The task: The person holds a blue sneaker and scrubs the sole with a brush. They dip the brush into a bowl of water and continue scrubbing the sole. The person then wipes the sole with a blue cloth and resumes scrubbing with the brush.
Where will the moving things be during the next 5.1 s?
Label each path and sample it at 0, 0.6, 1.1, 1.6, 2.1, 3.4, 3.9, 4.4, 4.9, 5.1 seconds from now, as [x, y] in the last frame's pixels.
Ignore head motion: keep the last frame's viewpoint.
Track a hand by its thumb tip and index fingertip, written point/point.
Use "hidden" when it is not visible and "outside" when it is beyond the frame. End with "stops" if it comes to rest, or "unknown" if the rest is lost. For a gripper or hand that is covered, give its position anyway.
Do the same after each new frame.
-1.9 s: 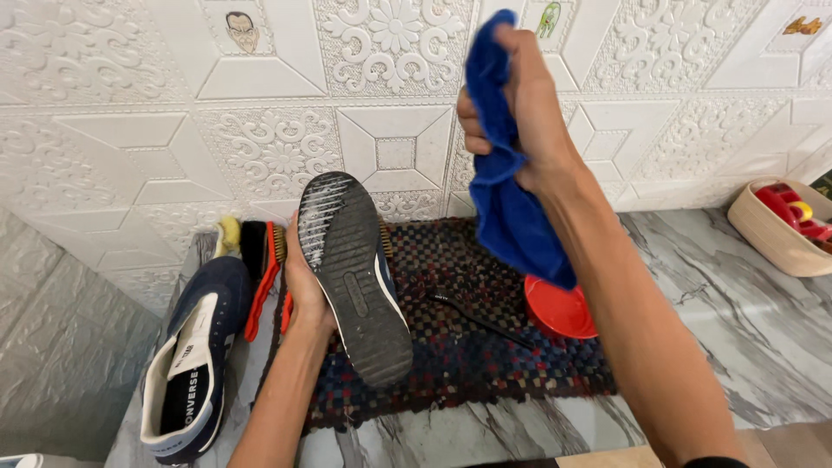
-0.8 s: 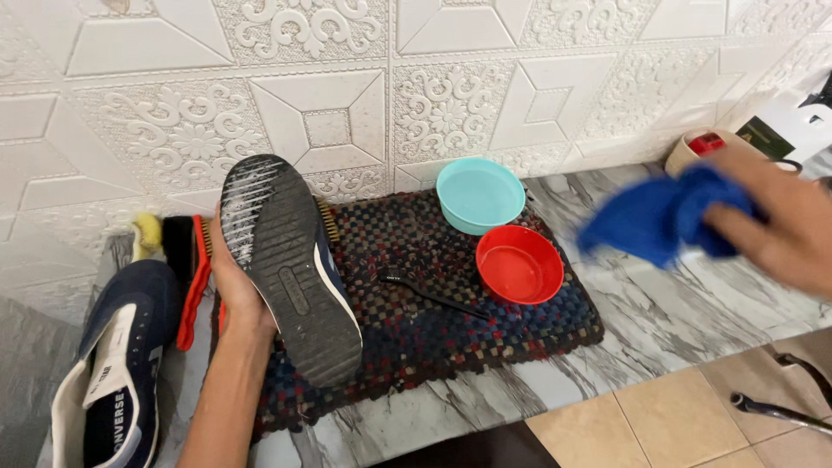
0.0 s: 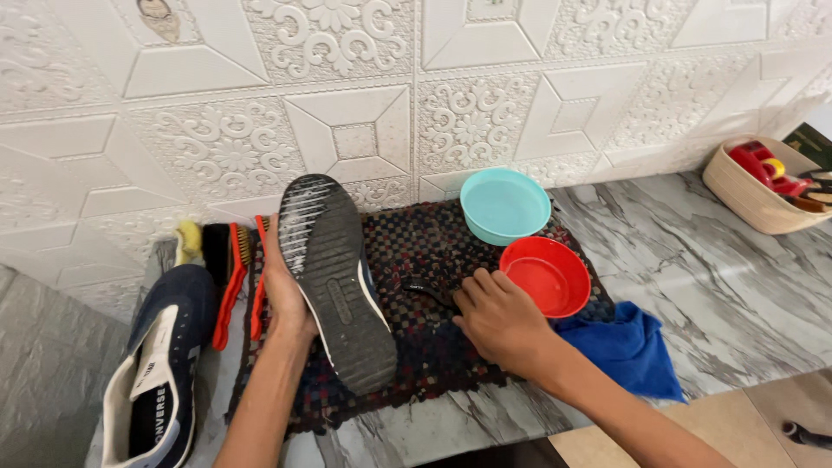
navy sneaker with black sole: [334, 282] [347, 289] [359, 287] [378, 288] [372, 299] [363, 300] [366, 303] [362, 296] stops
black scrubbing brush: [449, 302] [532, 197] [569, 259] [566, 250] [435, 199] [390, 247] [380, 251] [407, 232] [426, 207] [432, 184]
left hand: [277, 217]/[307, 224] [290, 226]/[321, 228] [305, 231]/[341, 239] [329, 235]/[365, 257] [330, 223]/[331, 219] [329, 230]/[326, 218] [333, 239]/[332, 224] stops
right hand: [454, 325]/[461, 308] [544, 204]/[542, 208] [587, 271]/[584, 265] [589, 269]/[580, 260] [398, 216]/[403, 212] [357, 293]/[378, 273] [349, 299]/[364, 278] [366, 259]/[401, 249] [385, 227]/[406, 221] [399, 201]/[416, 196]

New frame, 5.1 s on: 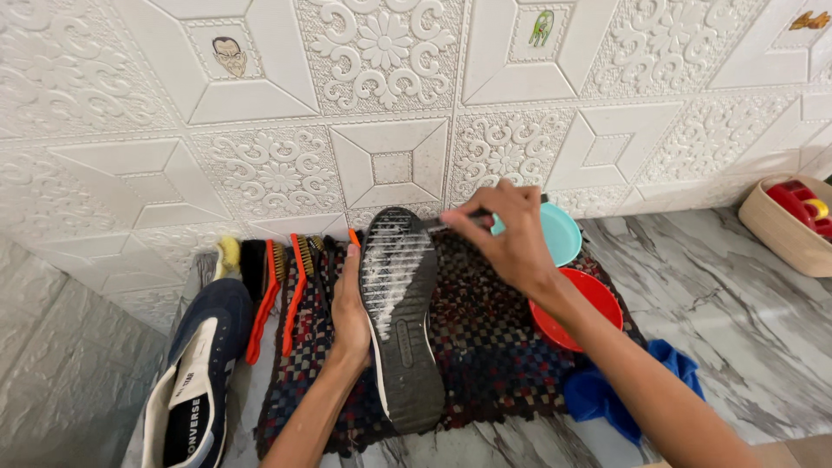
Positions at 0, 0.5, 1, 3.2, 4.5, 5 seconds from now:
navy sneaker with black sole: [400, 320] [403, 321] [408, 324] [381, 304] [385, 307] [384, 311]
black scrubbing brush: [473, 216] [470, 213] [455, 218] hidden [590, 253] [605, 300]
left hand: [372, 261]/[369, 243] [375, 260]/[371, 244] [372, 262]/[366, 247] [329, 235]/[350, 242] [342, 243]/[362, 247] [335, 253]/[356, 245]
right hand: [440, 231]/[457, 227] [432, 220]/[446, 222] [414, 226]/[428, 229] outside [605, 273]/[595, 258] [624, 318]/[613, 299]

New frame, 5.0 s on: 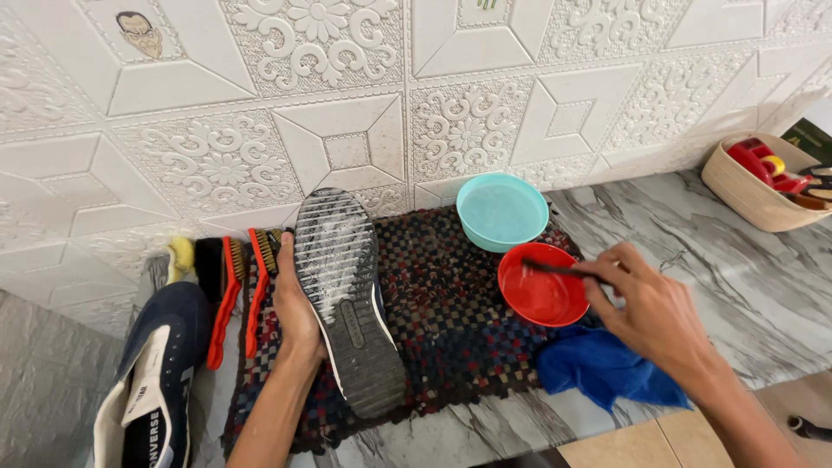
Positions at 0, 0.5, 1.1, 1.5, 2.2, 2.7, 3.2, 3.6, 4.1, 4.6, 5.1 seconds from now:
navy sneaker with black sole: [347, 302] [366, 309] [363, 309] [369, 310] [360, 315] [363, 314] [367, 311] [356, 313] [353, 303] [347, 297] [377, 254]
black scrubbing brush: [572, 272] [441, 269] [434, 231] [426, 277] [393, 322] [382, 267] [404, 222] [389, 313] [388, 337] [426, 383] [426, 360]
left hand: [287, 246]/[313, 234] [304, 246]/[339, 252] [317, 258]/[308, 236] [322, 257]/[314, 232] [322, 249]/[318, 233] [321, 245]/[327, 236] [318, 246]/[331, 249] [308, 243]/[329, 256] [302, 242]/[332, 263] [284, 242]/[327, 233] [353, 275]/[364, 231]
right hand: [591, 289]/[580, 270] [417, 271]/[434, 282] [416, 248]/[430, 251] [395, 277]/[417, 281] [357, 337]/[374, 332] [361, 316]/[369, 302] [363, 257]/[378, 254] [371, 322]/[387, 315] [382, 353]/[393, 339] [409, 390]/[400, 355] [409, 363]/[402, 325]

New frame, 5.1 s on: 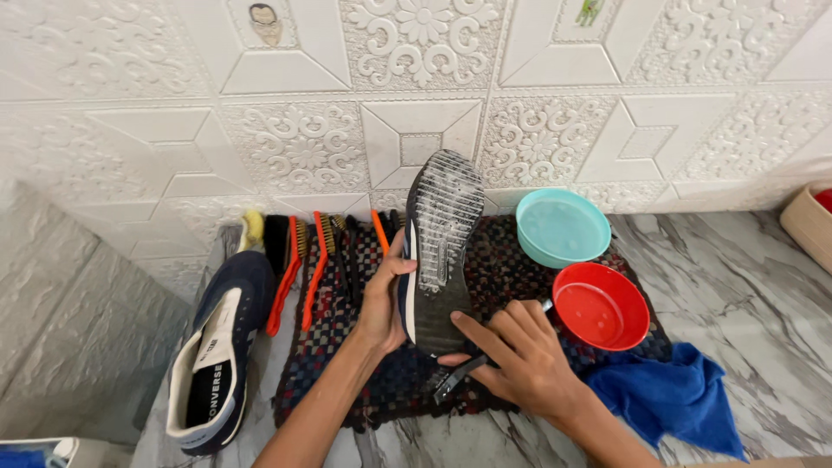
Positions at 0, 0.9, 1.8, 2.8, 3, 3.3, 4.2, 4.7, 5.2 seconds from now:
navy sneaker with black sole: [439, 252] [429, 255] [424, 256] [426, 258] [423, 253] [427, 257] [412, 251] [402, 244] [405, 246]
black scrubbing brush: [478, 360] [485, 221] [466, 256] [461, 276] [441, 294] [457, 285] [501, 267] [584, 226] [601, 230]
left hand: [417, 268]/[428, 229] [408, 248]/[419, 237] [405, 243]/[405, 245] [410, 248]/[406, 229] [402, 240]/[406, 236] [414, 239]/[416, 238] [399, 243]/[397, 233] [386, 244]/[382, 228] [382, 254]/[391, 233]
right hand: [460, 361]/[459, 322] [461, 253]/[477, 252] [435, 291]/[459, 286] [432, 292]/[477, 289] [437, 308]/[471, 296] [449, 291]/[478, 288] [476, 274]/[490, 270] [595, 237]/[585, 231] [610, 246]/[607, 236]

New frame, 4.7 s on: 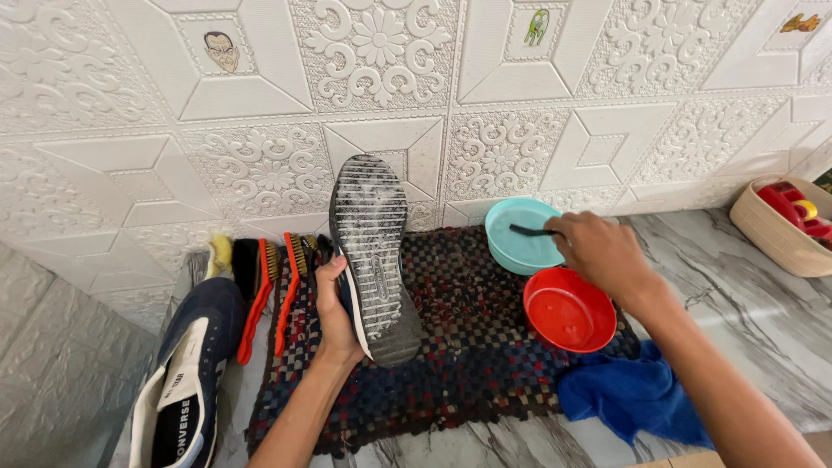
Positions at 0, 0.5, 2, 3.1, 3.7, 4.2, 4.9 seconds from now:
navy sneaker with black sole: [372, 260] [376, 261] [406, 274] [405, 279] [386, 266] [385, 262] [377, 259]
black scrubbing brush: [549, 231] [565, 234] [461, 312] [439, 293] [438, 313] [427, 340] [444, 334]
left hand: [354, 261]/[352, 245] [352, 271]/[362, 249] [389, 269]/[386, 259] [387, 270]/[392, 254] [371, 246]/[361, 256] [367, 248]/[362, 245] [359, 245]/[361, 251]
right hand: [559, 242]/[551, 236] [575, 250]/[571, 240] [438, 324]/[460, 325] [425, 303]/[442, 300] [410, 319]/[428, 316] [405, 351]/[427, 346] [411, 342]/[441, 344]

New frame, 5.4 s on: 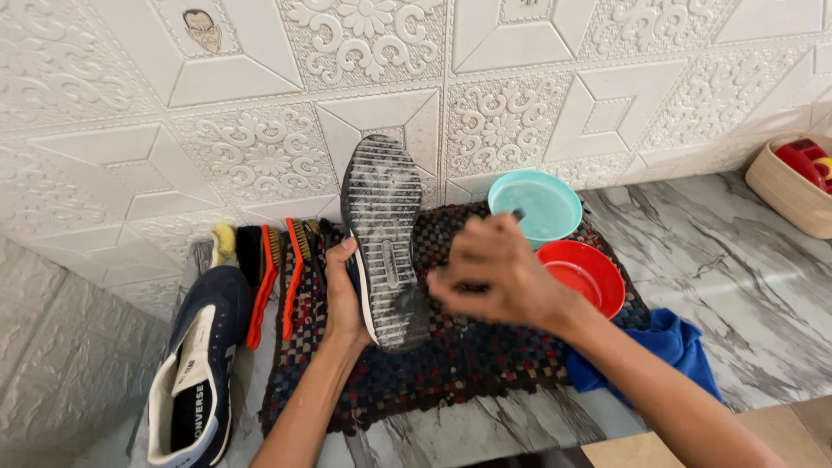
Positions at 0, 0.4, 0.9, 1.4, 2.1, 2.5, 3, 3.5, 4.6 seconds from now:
navy sneaker with black sole: [383, 242] [385, 241] [353, 236] [342, 241] [346, 241] [379, 240] [398, 249] [403, 253] [416, 260]
black scrubbing brush: [462, 287] [434, 318] [461, 319] [468, 317] [462, 345] [465, 305] [468, 295] [469, 290] [474, 234]
left hand: [367, 234]/[381, 233] [369, 230]/[374, 244] [323, 247]/[349, 234] [314, 267]/[344, 244] [313, 265]/[341, 245] [353, 243]/[384, 243] [369, 242]/[386, 252] [370, 248]/[392, 257] [394, 257]/[411, 243]
right hand: [431, 313]/[455, 313] [428, 327]/[453, 327] [442, 316]/[456, 321] [443, 314]/[452, 319] [442, 334]/[454, 344] [447, 331]/[461, 332] [452, 334]/[465, 333] [453, 337]/[465, 332] [453, 257]/[480, 260]

